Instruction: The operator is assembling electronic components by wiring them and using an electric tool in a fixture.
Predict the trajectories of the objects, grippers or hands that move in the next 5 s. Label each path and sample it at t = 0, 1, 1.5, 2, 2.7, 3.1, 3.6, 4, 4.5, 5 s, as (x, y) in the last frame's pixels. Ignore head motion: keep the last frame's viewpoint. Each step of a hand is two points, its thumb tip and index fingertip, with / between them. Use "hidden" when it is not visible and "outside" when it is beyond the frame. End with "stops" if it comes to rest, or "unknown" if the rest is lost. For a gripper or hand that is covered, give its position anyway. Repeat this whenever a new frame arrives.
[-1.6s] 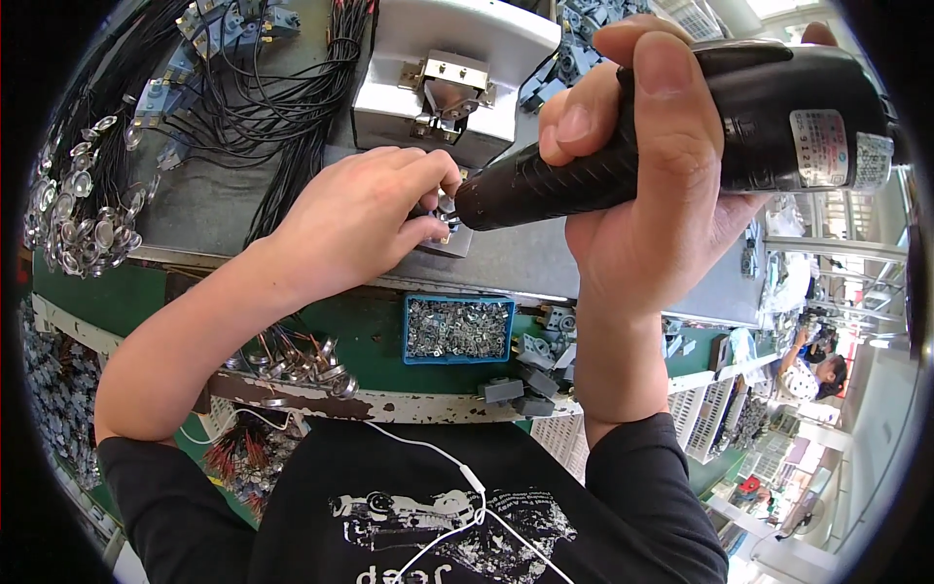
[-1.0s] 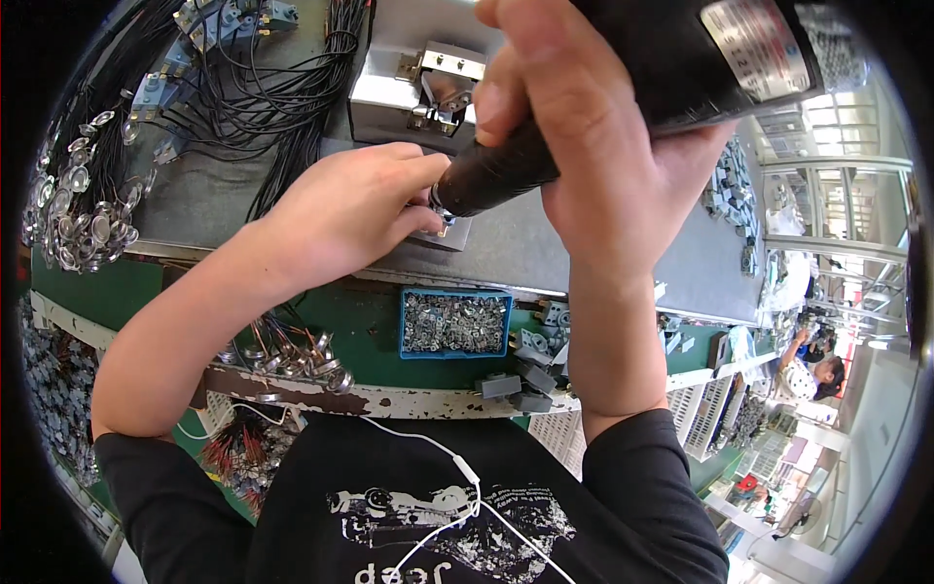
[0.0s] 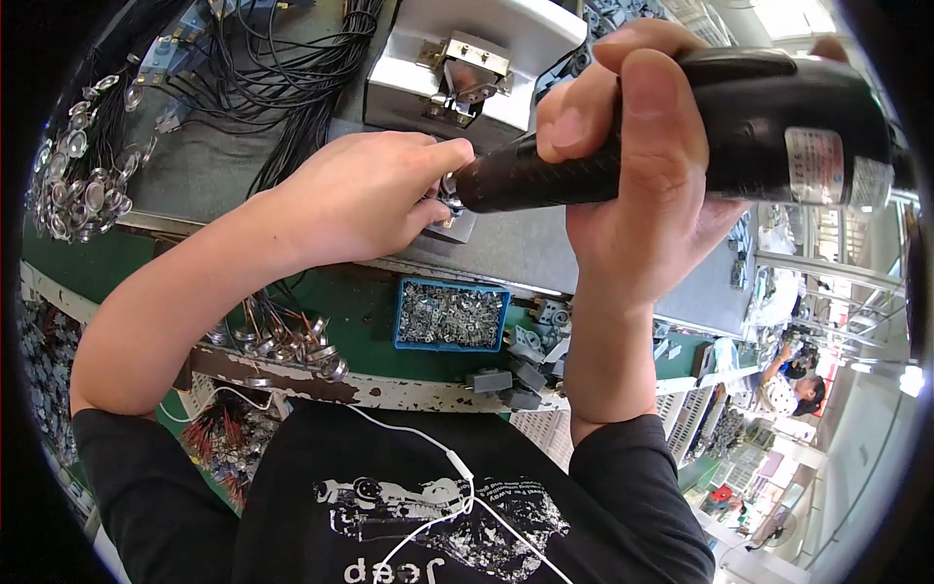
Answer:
black electric screwdriver: (708, 134) (706, 120) (702, 129) (639, 99) hidden hidden (669, 175) (718, 171) (699, 145) (716, 141)
left hand: (432, 210)/(450, 169) (443, 218)/(456, 175) (443, 210)/(438, 187) (418, 201)/(434, 186) (411, 204)/(419, 190) (410, 205)/(424, 193) (433, 207)/(434, 187) (436, 209)/(438, 178) (434, 211)/(428, 176) (436, 209)/(437, 174)
right hand: (636, 88)/(626, 49) (618, 44)/(630, 21) (611, 24)/(632, 8) (599, 33)/(713, 25) (602, 48)/(687, 52) (600, 47)/(683, 48) (612, 109)/(717, 82) (587, 77)/(706, 35) (558, 49)/outside (554, 46)/outside

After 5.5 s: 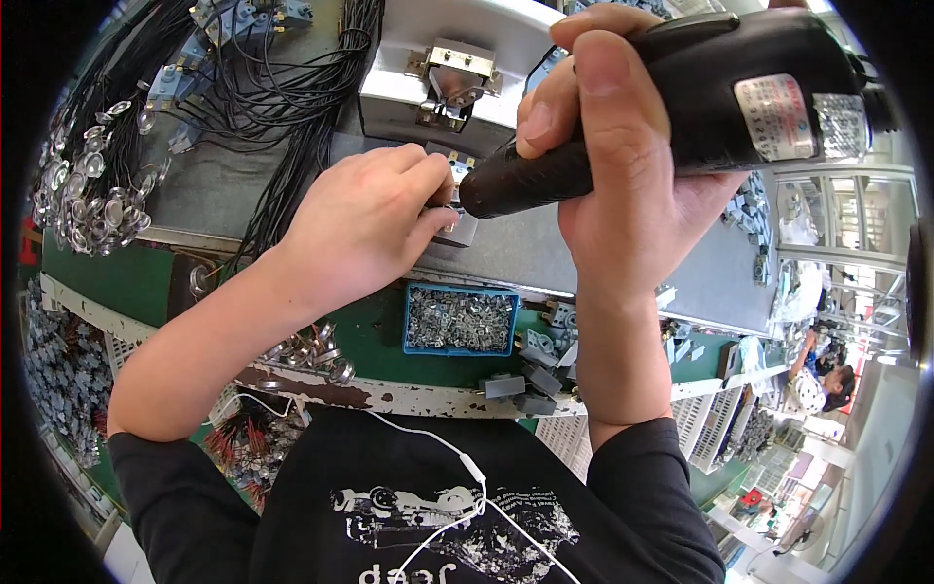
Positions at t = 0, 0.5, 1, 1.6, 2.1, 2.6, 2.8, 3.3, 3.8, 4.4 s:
black electric screwdriver: (679, 114) (649, 114) (677, 117) outside outside (675, 67) (633, 77) (655, 78) (643, 93) (692, 159)
left hand: (442, 218)/(433, 194) (441, 289)/(452, 277) (449, 320)/(450, 308) (451, 326)/(456, 315) (451, 332)/(454, 320) (438, 334)/(450, 322) (437, 333)/(443, 324) (455, 345)/(466, 336) (455, 311)/(468, 305) (436, 212)/(433, 202)
right hand: (522, 39)/outside (630, 62)/(702, 36) (665, 28)/(736, 16) unknown

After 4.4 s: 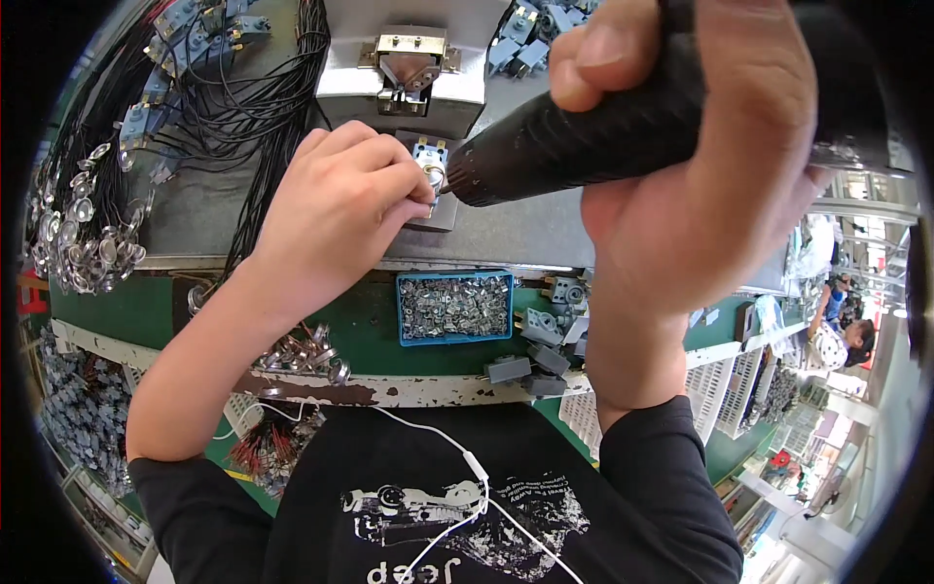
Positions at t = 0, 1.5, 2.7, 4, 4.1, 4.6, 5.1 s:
black electric screwdriver: (679, 114) (654, 46) outside stops
blue-gray thermostat body with wired metal capsule: (430, 172) (430, 172) (176, 52) hidden hidden hidden hidden
blue-gray thermostat body: hidden hidden (702, 221) (426, 183) (435, 184) (428, 169) (424, 165)
round metal capsule with black wire: hidden hidden hidden (351, 319) (355, 320) (361, 320) (486, 244)
left hand: (414, 201)/(408, 192) (420, 208)/(424, 164) (148, 53)/(155, 22) (325, 280)/(306, 258) (339, 272)/(318, 244) (338, 284)/(333, 252) (387, 236)/(403, 200)
right hand: (572, 6)/outside outside (688, 236)/(704, 191) (427, 186)/(409, 142) (440, 198)/(432, 146) (435, 200)/(426, 147) (462, 268)/(438, 235)

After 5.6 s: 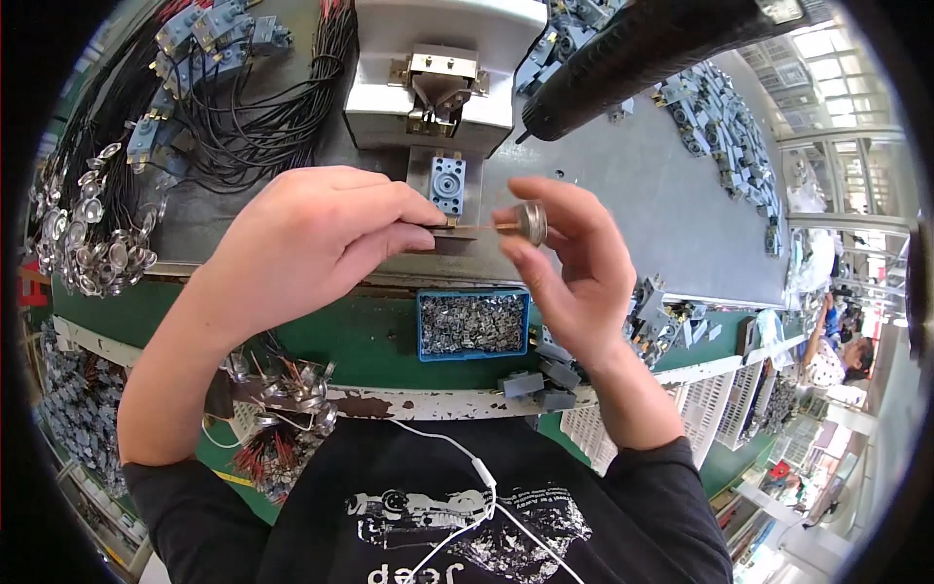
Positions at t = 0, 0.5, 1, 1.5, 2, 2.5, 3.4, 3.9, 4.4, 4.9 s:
black electric screwdriver: (657, 41) (657, 41) (657, 41) (657, 41) (615, 26) outside (605, 15) (577, 26) (553, 18) (524, 64)
round metal capsule with black wire: (528, 223) (477, 257) (466, 255) (448, 179) (451, 189) stops
left hand: (400, 240)/(422, 220) (398, 254)/(422, 243) (400, 267)/(420, 266) (424, 215)/(426, 180) (427, 211)/(420, 190) (437, 217)/(430, 196) (438, 222)/(427, 193) (437, 224)/(427, 197) (436, 214)/(427, 192) (431, 219)/(424, 192)
right hand: (500, 246)/(510, 191) (468, 281)/(449, 263) (465, 271)/(441, 238) (578, 179)/(559, 133) outside outside outside outside outside (460, 4)/outside

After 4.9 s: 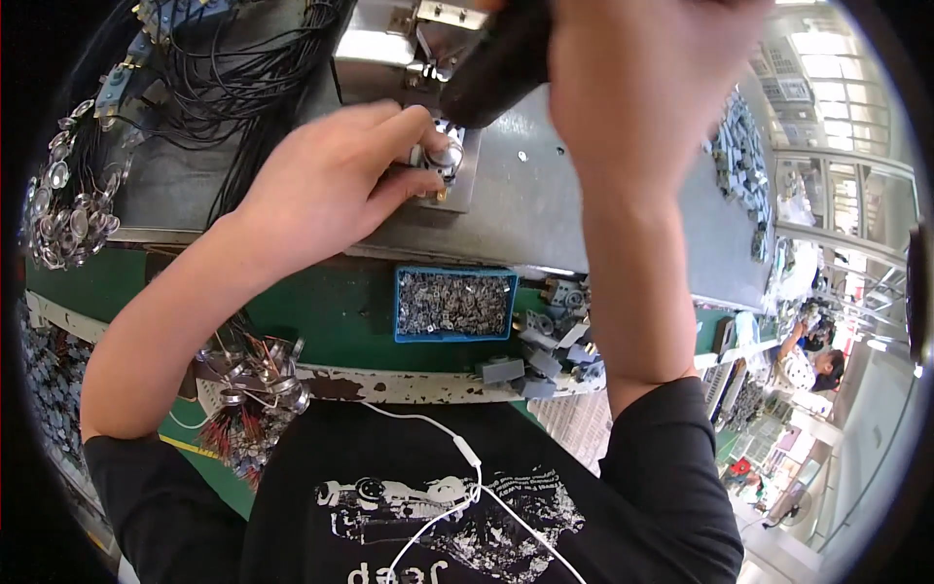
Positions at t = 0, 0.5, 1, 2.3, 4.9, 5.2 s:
black electric screwdriver: (547, 29) (747, 82) outside (755, 62) (648, 73) (648, 73)
left hand: (423, 183)/(418, 153) (436, 327)/(438, 318) (448, 335)/(467, 325) (436, 186)/(435, 147) (251, 272)/(261, 241) (252, 275)/(258, 247)
right hand: outside (721, 15)/outside unknown

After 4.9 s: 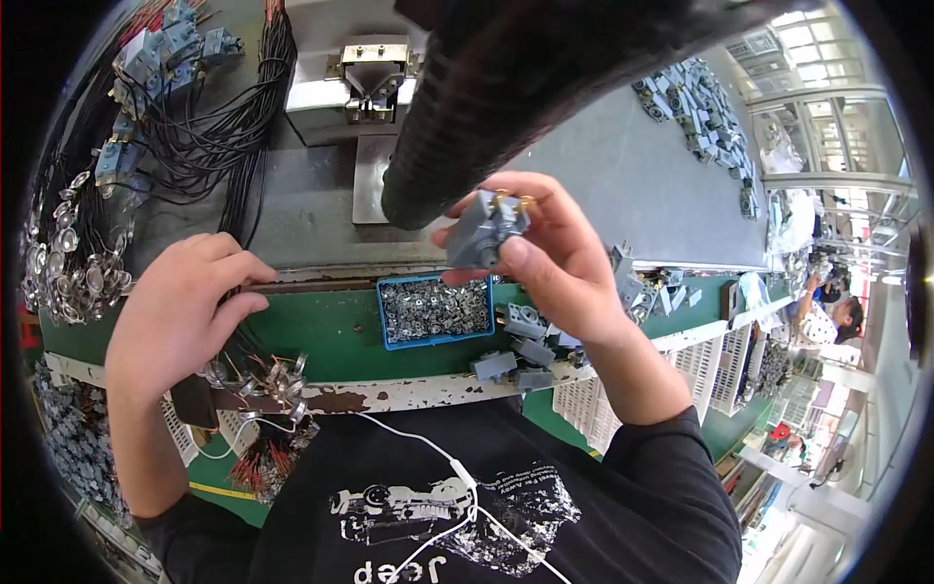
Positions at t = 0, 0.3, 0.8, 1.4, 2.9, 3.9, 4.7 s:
blue-gray thermostat body: (485, 231) (474, 243) (468, 243) (399, 165) (392, 170) stops
round metal capsule with black wire: hidden hidden hidden (146, 251) (402, 340) (368, 360) (461, 314)
round metal capsule with black wire: hidden hidden hidden hidden (426, 344) (346, 351) (333, 360)
left hand: (248, 307)/(253, 279) (250, 310)/(252, 285) (244, 327)/(253, 308) (188, 287)/(193, 281) (291, 300)/(307, 280) (290, 311)/(289, 301) (303, 313)/(301, 303)
right hand: (503, 253)/(479, 179) (458, 278)/(448, 216) (455, 278)/(443, 214) (388, 194)/(387, 153) (371, 286)/(344, 258) (358, 319)/(362, 300) (437, 338)/(413, 282)

